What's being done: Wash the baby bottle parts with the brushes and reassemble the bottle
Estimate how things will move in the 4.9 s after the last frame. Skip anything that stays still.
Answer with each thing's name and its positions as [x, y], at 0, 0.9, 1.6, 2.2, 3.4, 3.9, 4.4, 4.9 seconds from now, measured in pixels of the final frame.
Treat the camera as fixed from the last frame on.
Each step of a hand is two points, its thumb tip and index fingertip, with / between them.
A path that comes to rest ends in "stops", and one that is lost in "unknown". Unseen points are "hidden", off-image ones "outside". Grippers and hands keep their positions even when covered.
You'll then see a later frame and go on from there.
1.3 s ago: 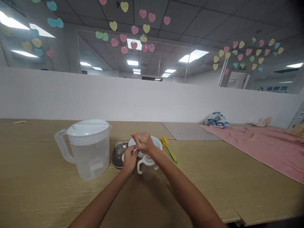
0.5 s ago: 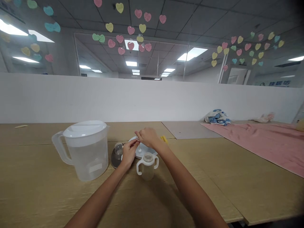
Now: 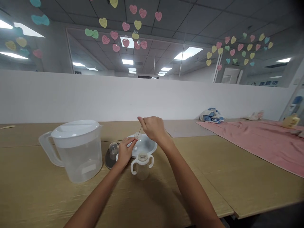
thin wire straw brush: [140, 130] [158, 124] hidden hidden hidden hidden hidden hidden
clear bottle straw with white weight: [135, 142] [140, 148] [137, 136] [138, 141] [144, 167] [144, 167] hidden hidden
white bottle collar ring: [117, 158] hidden hidden hidden [135, 144] [141, 144] [146, 137] [139, 154]
clear silicone nipple: hidden hidden hidden hidden [130, 146] [137, 146] [141, 136] [139, 149]
left hand: [137, 140]/[138, 139] [139, 145]/[139, 149] [139, 135]/[140, 136] [122, 151]/[124, 148] [128, 149]/[129, 148] [131, 151]/[133, 150] [146, 166]/[141, 147] [141, 163]/[138, 151]
right hand: [140, 117]/[145, 126] [164, 111]/[165, 121] [146, 122]/[149, 129] [141, 131]/[136, 132] [133, 157]/[132, 150] [142, 158]/[139, 148] [141, 142]/[139, 137] [138, 155]/[136, 149]

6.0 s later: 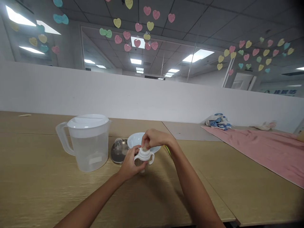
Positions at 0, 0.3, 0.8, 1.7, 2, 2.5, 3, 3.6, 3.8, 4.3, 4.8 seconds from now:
clear dome bottle cap: [119, 144] [119, 144] [119, 144] [122, 146] [122, 144] [136, 138] [143, 146] [144, 147] [144, 145] [144, 144] [150, 138]
left hand: [146, 161]/[143, 147] [145, 160]/[142, 147] [148, 161]/[141, 145] [122, 151]/[125, 145] [124, 143]/[123, 142] [135, 150]/[128, 137] [146, 160]/[142, 142] [147, 159]/[144, 150] [147, 160]/[144, 151] stops
right hand: [147, 149]/[145, 149] [139, 149]/[146, 146] unknown

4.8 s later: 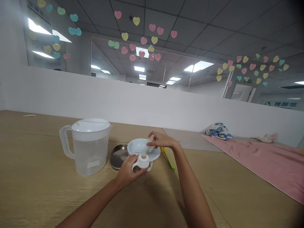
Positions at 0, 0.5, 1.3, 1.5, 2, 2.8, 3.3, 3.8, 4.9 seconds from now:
clear bottle straw with white weight: hidden hidden hidden [146, 157] [145, 138] hidden hidden hidden hidden
white bottle collar ring: [143, 159] [145, 159] [144, 158] [148, 148] [149, 131] [140, 146] [139, 145] [137, 148] hidden
clear silicone nipple: [144, 155] [145, 155] [145, 154] [148, 143] [150, 127] [141, 143] [141, 141] [147, 139] hidden
left hand: [146, 169]/[144, 157] [146, 168]/[144, 157] [147, 168]/[145, 157] [147, 169]/[145, 155] [145, 138]/[146, 138] [143, 148]/[142, 140] [142, 147]/[141, 139] [139, 149]/[138, 143] unknown
right hand: [148, 145]/[149, 139] [141, 142]/[146, 149] [145, 153]/[144, 152] [150, 142]/[146, 142] [154, 126]/[152, 123] [140, 141]/[139, 136] [143, 140]/[138, 140] [146, 138]/[149, 139] [170, 153]/[170, 155]

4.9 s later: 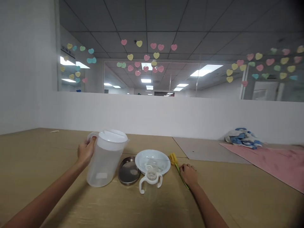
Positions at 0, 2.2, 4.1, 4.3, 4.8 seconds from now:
clear plastic pitcher with white lid: hidden [128, 157] [104, 156] stops
yellow sponge brush with green handle: [178, 167] [178, 167] [172, 167] [173, 171] [183, 167]

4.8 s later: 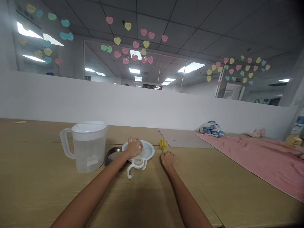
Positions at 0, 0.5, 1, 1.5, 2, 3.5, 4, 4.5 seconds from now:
yellow sponge brush with green handle: [164, 149] [145, 146] [142, 146] [153, 139] [142, 147] [148, 143] stops
clear bottle straw with white weight: hidden [130, 147] [130, 144] [130, 144] [127, 148] hidden hidden [116, 154]
left hand: [141, 150]/[143, 150] [134, 145]/[135, 144] [129, 143]/[129, 141] [133, 144]/[131, 143] [131, 147]/[133, 144] unknown
right hand: [165, 153]/[166, 155] [151, 150]/[150, 148] [151, 149]/[147, 146] [159, 145]/[157, 142] [151, 151]/[148, 147] [156, 147]/[154, 146] stops

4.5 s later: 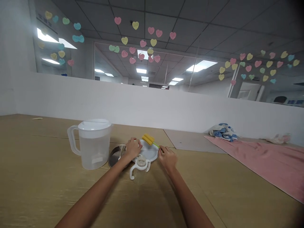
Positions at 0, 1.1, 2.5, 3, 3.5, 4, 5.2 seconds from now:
yellow sponge brush with green handle: [153, 144] [142, 146] [150, 142] [152, 141] [153, 141] [149, 144] [152, 144]
clear dome bottle cap: hidden [129, 147] hidden hidden [116, 151] stops
left hand: [141, 146]/[140, 146] [134, 146]/[135, 140] unknown
right hand: [162, 148]/[160, 146] [156, 153]/[150, 149] [161, 150]/[156, 145] [161, 150]/[157, 145] [163, 149]/[158, 144] [161, 151]/[157, 147] [162, 150]/[159, 147]

